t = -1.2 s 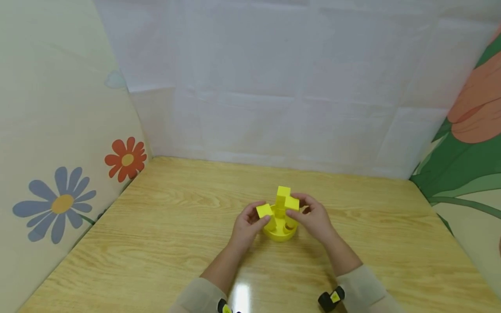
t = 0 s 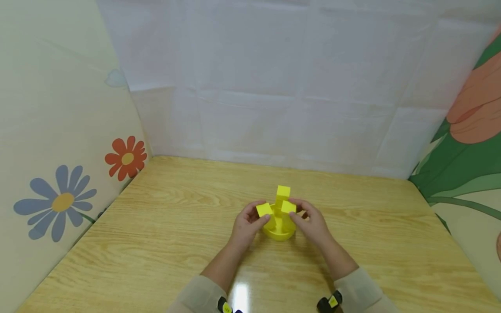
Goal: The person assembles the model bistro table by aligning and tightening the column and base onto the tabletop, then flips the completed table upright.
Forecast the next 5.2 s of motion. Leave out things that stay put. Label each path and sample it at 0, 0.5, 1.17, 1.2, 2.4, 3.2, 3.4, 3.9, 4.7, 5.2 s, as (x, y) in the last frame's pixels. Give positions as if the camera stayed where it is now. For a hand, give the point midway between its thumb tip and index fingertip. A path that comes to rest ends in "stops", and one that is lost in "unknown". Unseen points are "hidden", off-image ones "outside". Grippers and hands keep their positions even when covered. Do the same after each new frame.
right hand: (272, 205) (272, 203) (280, 203) (280, 203) (287, 211) (277, 214) (283, 214) (275, 216) (269, 210) (270, 209)

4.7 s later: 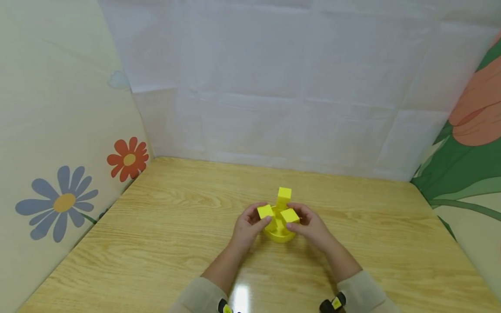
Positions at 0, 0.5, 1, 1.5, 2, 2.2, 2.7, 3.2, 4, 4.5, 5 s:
right hand: (270, 212) (271, 210) (269, 208) (269, 207) (272, 206) (273, 206) (277, 206) (277, 207) (283, 212) (278, 214) (277, 215)

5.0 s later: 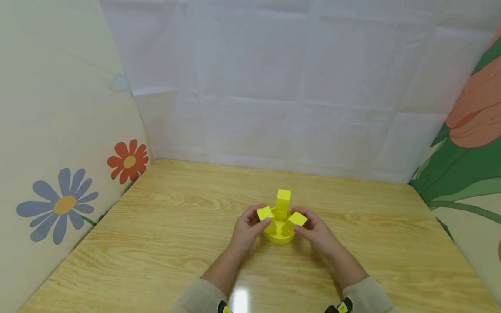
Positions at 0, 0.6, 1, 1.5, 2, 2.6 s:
yellow round tabletop with legs: (279, 226) (279, 226) (280, 226) (280, 225) (276, 216) (274, 213)
right hand: (276, 216) (275, 217) (274, 220) (279, 219) (287, 216) (286, 211)

